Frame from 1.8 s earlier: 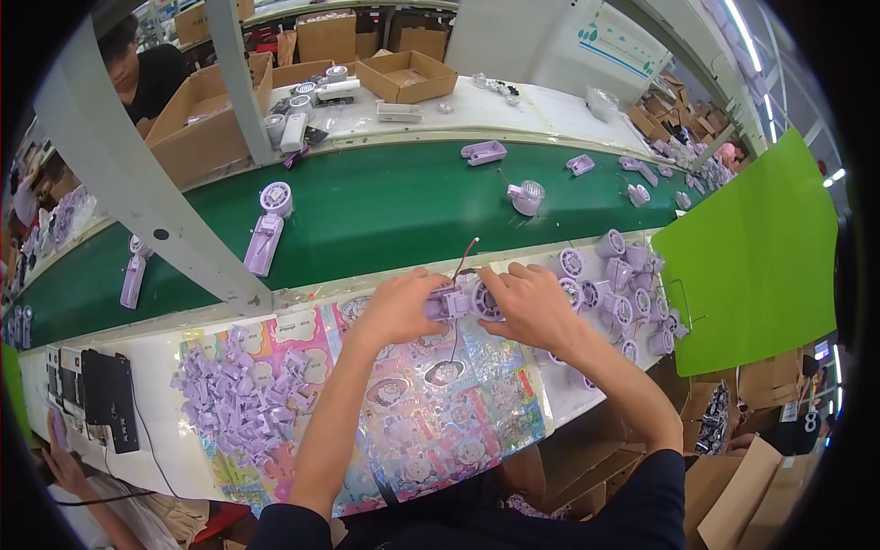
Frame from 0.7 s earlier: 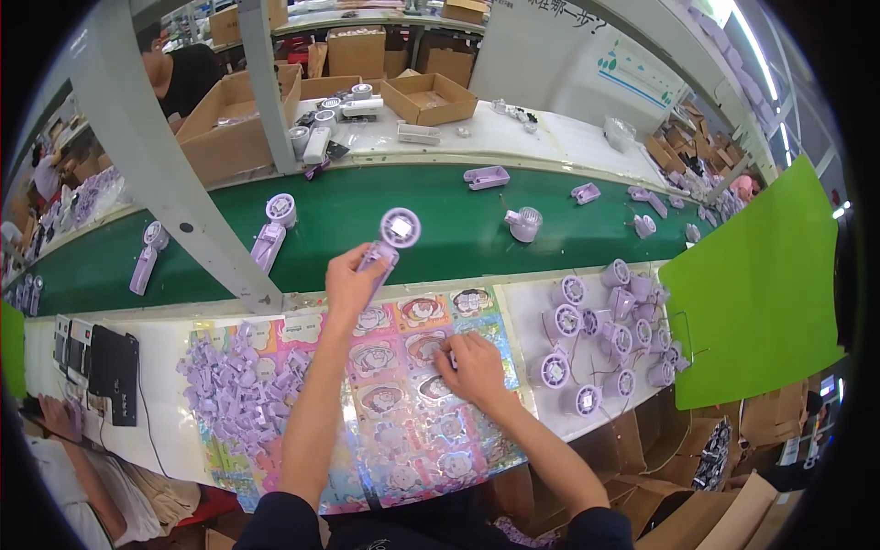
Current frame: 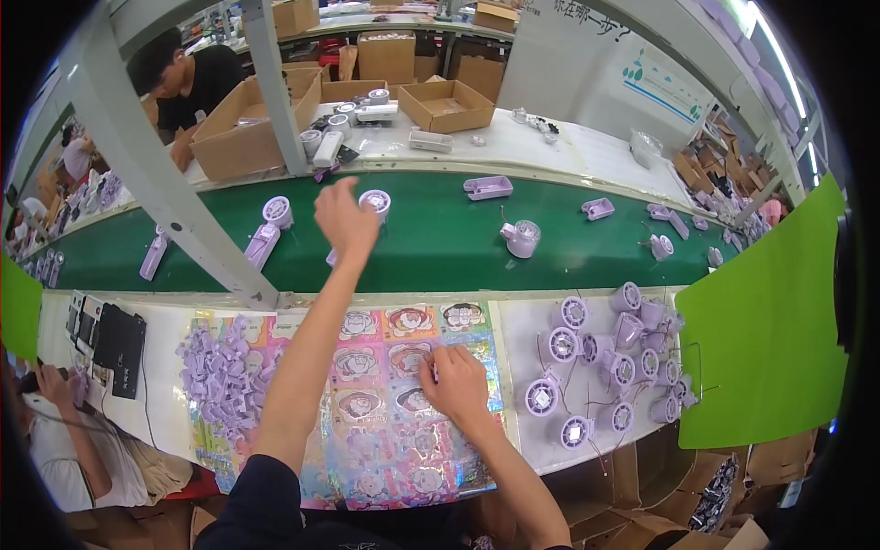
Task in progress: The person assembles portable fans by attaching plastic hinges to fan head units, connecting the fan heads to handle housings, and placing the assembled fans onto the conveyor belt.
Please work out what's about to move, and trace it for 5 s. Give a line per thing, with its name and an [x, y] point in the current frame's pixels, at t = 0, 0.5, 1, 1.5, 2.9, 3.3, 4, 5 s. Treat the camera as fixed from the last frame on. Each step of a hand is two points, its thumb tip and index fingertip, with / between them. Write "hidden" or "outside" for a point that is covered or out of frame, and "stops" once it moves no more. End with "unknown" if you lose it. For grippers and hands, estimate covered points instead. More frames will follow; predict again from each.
round purple fan head: [523, 238] [462, 265] [394, 295] [368, 372] [355, 386] [358, 354] stops
small purple plastic hinge: hidden hidden [475, 335] [418, 373] [382, 349] [379, 338] stops
purple handle housing: [487, 187] [487, 187] [487, 187] [487, 187] [487, 187] [487, 187] [418, 181] [353, 291]
left hand: [367, 203]/[360, 184] [525, 255]/[521, 225] [371, 269]/[406, 274] [357, 329]/[383, 337] [372, 350]/[375, 358] [367, 348]/[363, 343] [375, 344]/[370, 339] [372, 335]/[370, 332]
right hand: [425, 360]/[435, 364] [429, 368]/[439, 353] [454, 344]/[454, 328] [415, 386]/[421, 371] [384, 356]/[385, 343] [439, 226]/[437, 194] [451, 217]/[446, 192] [429, 306]/[389, 253]

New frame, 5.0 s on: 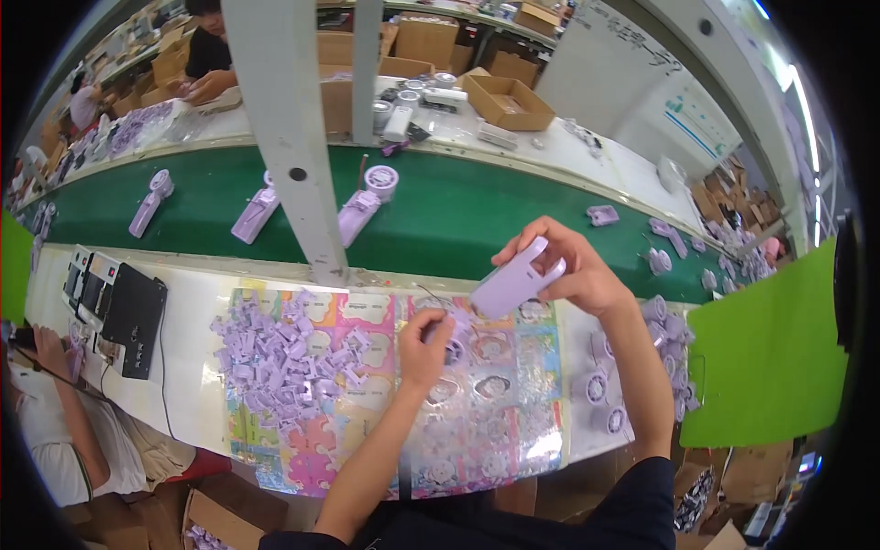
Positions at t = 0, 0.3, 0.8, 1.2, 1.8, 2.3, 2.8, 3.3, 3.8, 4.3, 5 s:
round purple fan head: [452, 342] [470, 382] [554, 436] [566, 445] [573, 439] [580, 436] [589, 431] [599, 417] [605, 411] [605, 406] [529, 208]
small purple plastic hinge: [459, 319] [473, 346] [528, 412] [550, 437] [550, 434] [557, 434] [568, 431] [576, 422] [584, 418] [580, 415] [511, 225]
purple handle housing: [514, 280] [518, 346] [508, 356] [501, 374] [489, 409] [499, 412] [510, 412] [528, 411] [551, 414] [548, 410] [482, 245]
left hand: [450, 320]/[446, 317] [432, 315]/[433, 315] [499, 405]/[509, 369] [470, 388]/[511, 379] [472, 422]/[486, 387] [490, 416]/[492, 389] [494, 402]/[494, 384] [496, 403]/[503, 376] [504, 404]/[507, 384] [501, 396]/[507, 371] [433, 209]/[427, 210]
right hand: [548, 299]/[520, 245] [528, 373]/[508, 352] [494, 435]/[519, 389] [513, 431]/[544, 405] [504, 426]/[537, 393] [510, 422]/[536, 386] [527, 416]/[546, 381] [525, 402]/[551, 367] [531, 396]/[562, 363] [529, 387]/[556, 355] [505, 374]/[514, 363]

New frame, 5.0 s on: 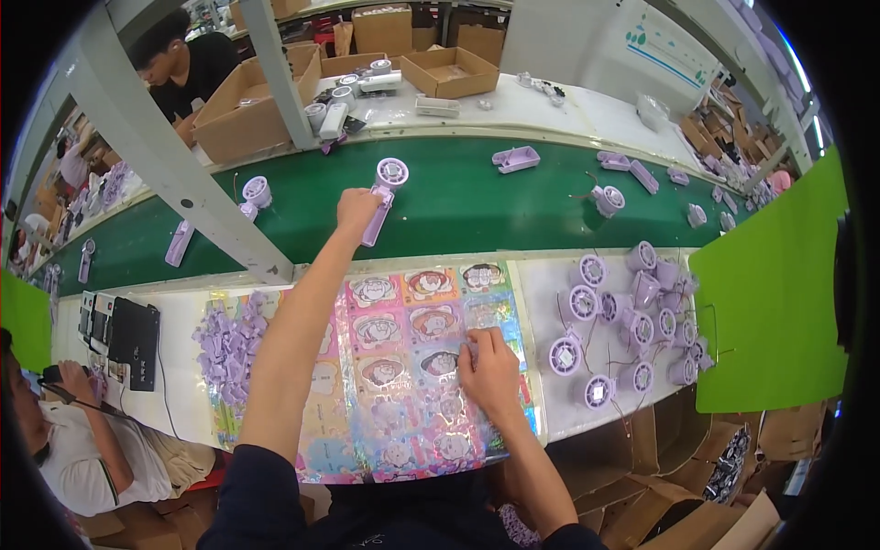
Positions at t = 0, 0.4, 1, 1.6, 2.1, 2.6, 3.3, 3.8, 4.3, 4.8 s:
round purple fan head: [392, 172] [340, 180] stops
small purple plastic hinge: [384, 194] [335, 203] stops
purple handle housing: [374, 220] [330, 223] stops
round purple fan head: [565, 355] [565, 355] [565, 355] [565, 355] [565, 355] [565, 355] [568, 346] [511, 384] [476, 387] [471, 387]
purple handle housing: [516, 159] [516, 159] [516, 159] [516, 159] [516, 159] [431, 202] [447, 344] [424, 361] [424, 391] [423, 384]
left hand: [379, 194]/[377, 196] [359, 206]/[351, 198] [320, 333]/[322, 312] [420, 316]/[417, 309] [414, 315]/[412, 309] [417, 316]/[413, 298] [444, 345]/[445, 309] [421, 368]/[428, 329] [431, 407]/[438, 362] [441, 391]/[441, 360]
right hand: [464, 347]/[471, 335] [466, 345]/[470, 333] [471, 344]/[474, 336] [446, 358]/[450, 337] [473, 190]/[483, 174] [458, 220]/[460, 219] [550, 345]/[579, 348] [506, 400]/[508, 360] [470, 398]/[475, 353] [471, 399]/[468, 357]

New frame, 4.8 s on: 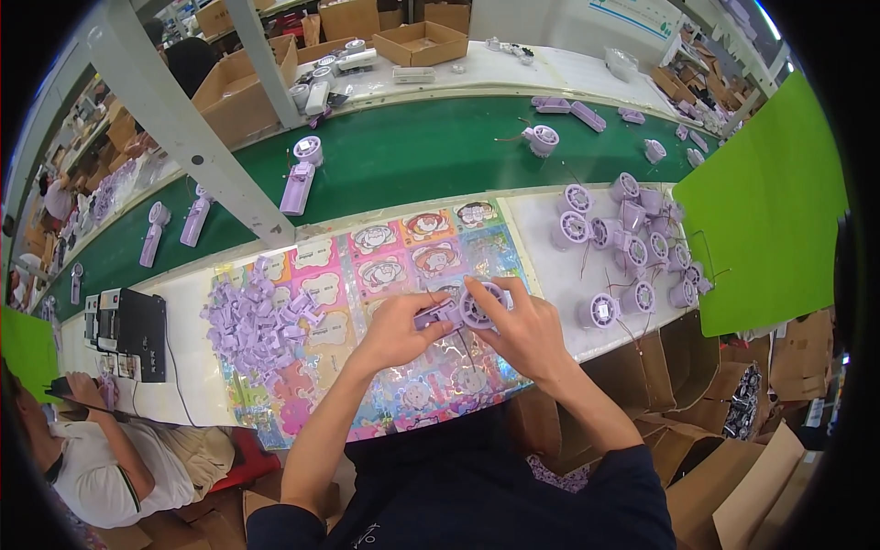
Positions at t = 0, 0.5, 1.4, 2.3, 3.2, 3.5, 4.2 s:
round purple fan head: [480, 305] [456, 209] [308, 148] stops
purple handle housing: [433, 315] [418, 233] [291, 184] stops
round purple fan head: [543, 139] [543, 139] [543, 139] [483, 145] [358, 326] [360, 325] [371, 337]
small purple plastic hinge: hidden hidden hidden hidden [455, 288] [413, 308] [420, 320]
left hand: [450, 327]/[447, 299] [429, 241]/[428, 221] [391, 208]/[385, 199] [419, 249]/[417, 232] [409, 342]/[401, 318] [411, 344]/[403, 319] [415, 356]/[405, 333]
right hand: [481, 329]/[472, 282] [499, 284]/[513, 266] [496, 289]/[503, 290] [487, 176]/[497, 143] [447, 299]/[443, 275] [434, 320]/[419, 303] [423, 321]/[416, 310]

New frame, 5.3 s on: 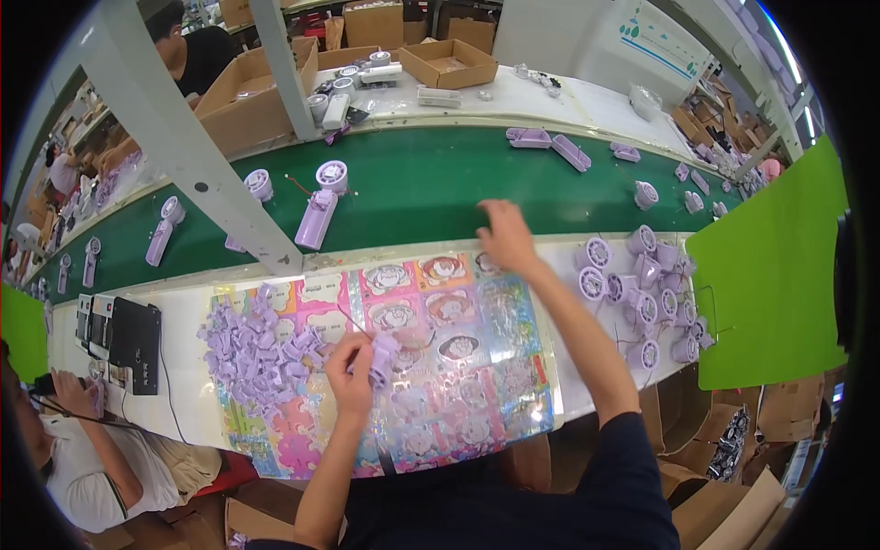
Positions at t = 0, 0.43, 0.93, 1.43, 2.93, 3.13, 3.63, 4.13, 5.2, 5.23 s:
round purple fan head: [381, 360] [375, 359] [374, 361] [412, 380] [473, 370] [476, 356] [408, 183] [357, 173] stops
small purple plastic hinge: [386, 344] [380, 343] [379, 344] [409, 347] [443, 371] [446, 357] [395, 203] [349, 197] stops
purple handle housing: [528, 137] [523, 140] [417, 248] hidden [420, 365] [423, 350] [382, 228] [367, 214] [339, 216] [339, 216]
round purple fan head: [590, 283] [590, 283] [590, 283] [590, 283] [590, 283] [590, 283] [590, 283] [590, 283] [546, 300] [528, 305]
left hand: [367, 346]/[369, 347] [364, 355]/[370, 350] [367, 348]/[371, 344] [399, 363]/[400, 333] [442, 374]/[438, 341] [445, 360]/[441, 334] [395, 211]/[385, 209] [363, 200]/[349, 195] [402, 343]/[397, 339] [402, 343]/[397, 339]
right hand: [483, 228]/[482, 204] [524, 172]/[518, 139] [458, 257]/[446, 253] [446, 414]/[436, 359] [478, 363]/[450, 320] [480, 349]/[455, 306] [489, 319]/[498, 298] [487, 315]/[494, 300] [522, 307]/[560, 274] [507, 315]/[542, 276]

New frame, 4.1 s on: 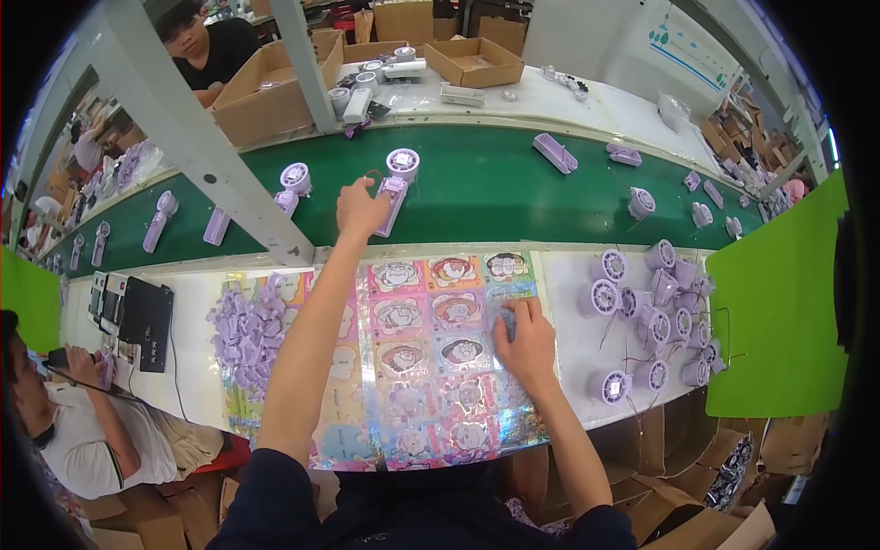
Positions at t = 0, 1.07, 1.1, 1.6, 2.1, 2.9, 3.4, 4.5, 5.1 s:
purple handle housing: [388, 208] [359, 208] stops
round purple fan head: [602, 296] [561, 311] [542, 314] [479, 341] [479, 341] [492, 355] [449, 385] [438, 183] [426, 164]
purple handle housing: [554, 153] [554, 153] [554, 153] [554, 153] [465, 164] [364, 393] [372, 436] [406, 232] [405, 201]
left hand: [385, 193]/[372, 187] [411, 341]/[406, 336] [411, 341]/[406, 336] [413, 345]/[406, 341] [410, 346]/[405, 341] [388, 369]/[388, 321] [410, 404]/[419, 354] [424, 213]/[415, 195] [416, 190]/[398, 177]
right hand: [500, 320]/[508, 305] [536, 316]/[577, 285] [520, 323]/[558, 286] [532, 206]/[540, 184] [498, 187]/[502, 184] [490, 374]/[487, 337] [458, 396]/[438, 366] [482, 336]/[488, 324] [483, 334]/[488, 328]

